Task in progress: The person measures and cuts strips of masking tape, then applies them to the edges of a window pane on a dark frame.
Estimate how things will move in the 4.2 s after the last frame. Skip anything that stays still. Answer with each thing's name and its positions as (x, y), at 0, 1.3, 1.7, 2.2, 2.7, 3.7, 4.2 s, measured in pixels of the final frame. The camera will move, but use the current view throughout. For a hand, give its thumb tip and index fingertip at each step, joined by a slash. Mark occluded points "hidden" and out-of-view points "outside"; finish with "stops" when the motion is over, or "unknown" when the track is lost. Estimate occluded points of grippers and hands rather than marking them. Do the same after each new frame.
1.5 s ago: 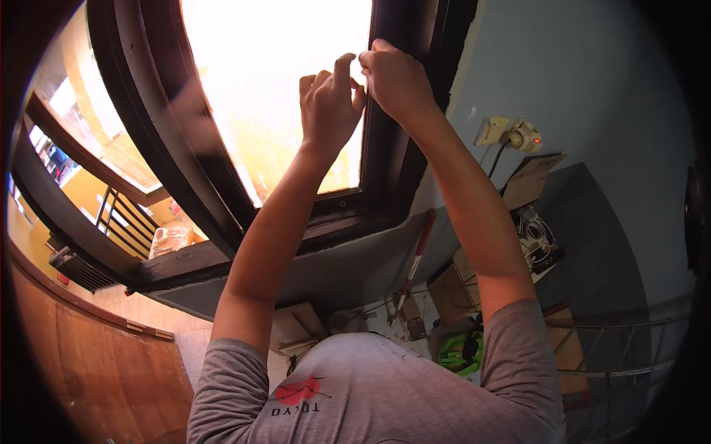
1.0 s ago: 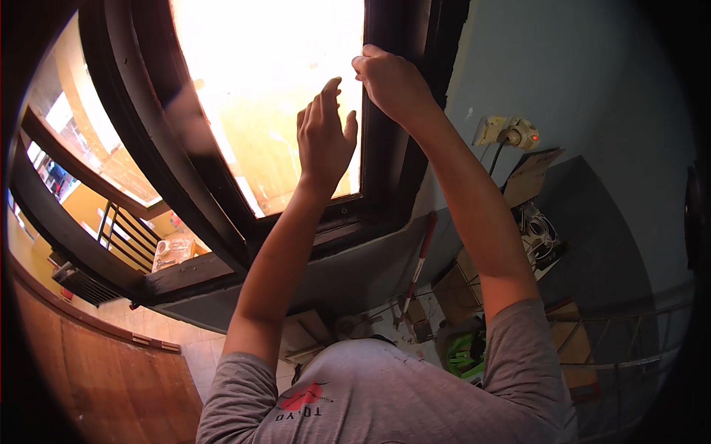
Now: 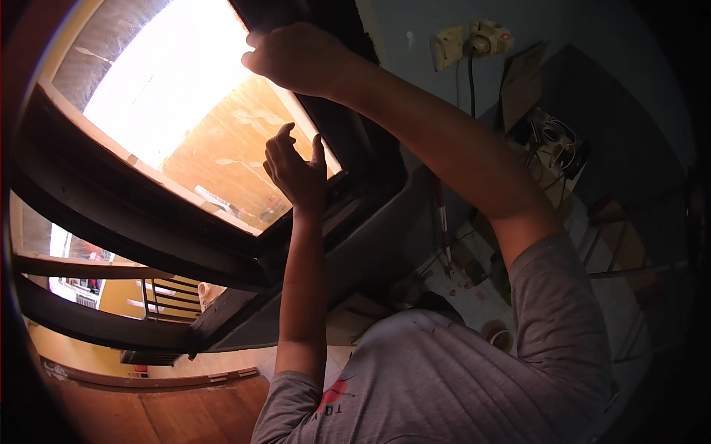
strip of masking tape: (302, 119) (299, 107) (299, 104) (303, 109) (306, 109) (296, 113) (296, 113)
left hand: (316, 140)/(292, 125) (320, 140)/(294, 105) (319, 140)/(293, 99) (315, 141)/(290, 92) (284, 129)/(283, 72) (284, 128)/(256, 68) (286, 126)/(266, 68)
right hand: (264, 61)/(270, 62) (274, 62)/(269, 58) (268, 59)/(264, 56) (270, 62)/(268, 56) (272, 43)/(271, 37) (353, 198)/(363, 193) (327, 245)/(337, 240)

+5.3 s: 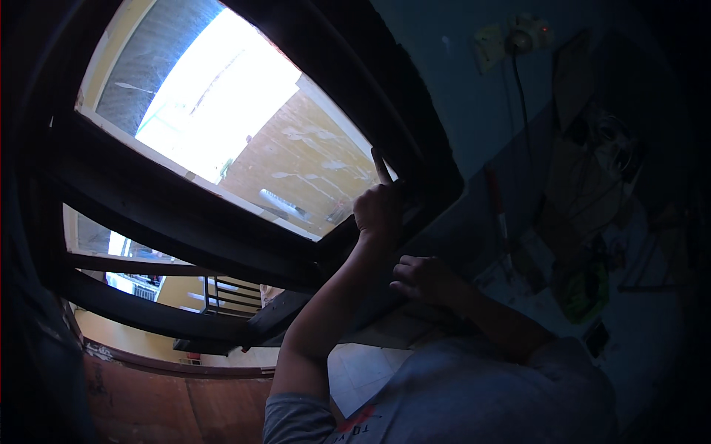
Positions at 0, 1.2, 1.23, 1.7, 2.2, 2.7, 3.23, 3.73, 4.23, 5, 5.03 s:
left hand: (386, 195)/(375, 152) (395, 206)/(396, 174) (394, 206)/(396, 174) (391, 214)/(388, 179) (341, 173)/(331, 119) (363, 179)/(307, 133) (436, 333)/(421, 317) (470, 316)/(456, 300) (490, 307)/(478, 289) (541, 284)/(539, 271) (544, 286)/(541, 273)
right hand: (396, 285)/(404, 277) (410, 306)/(415, 297) (410, 306)/(415, 298) (433, 307)/(436, 295) (459, 306)/(460, 293) (468, 301)/(468, 286) (603, 170)/(607, 170) (606, 150)/(605, 135) (613, 135)/(608, 117) (551, 271)/(550, 228) (555, 270)/(555, 232)

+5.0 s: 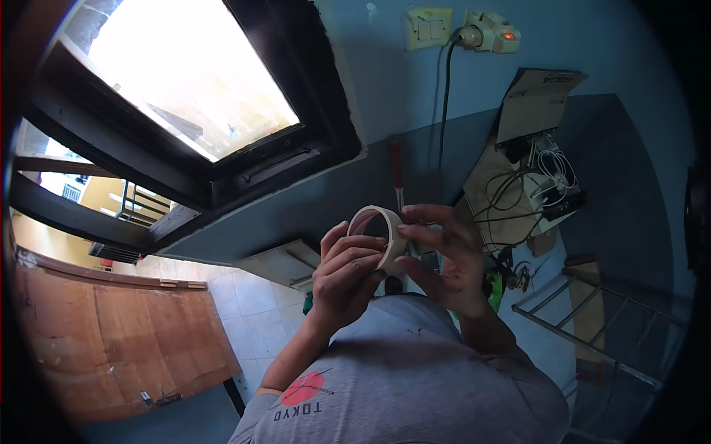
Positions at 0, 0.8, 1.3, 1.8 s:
roll of masking tape: (377, 238) (400, 261) (380, 268) (378, 274)
right hand: (397, 261)/(404, 224) (466, 246)/(469, 243) (511, 211)/(513, 210) (484, 196)/(487, 197)

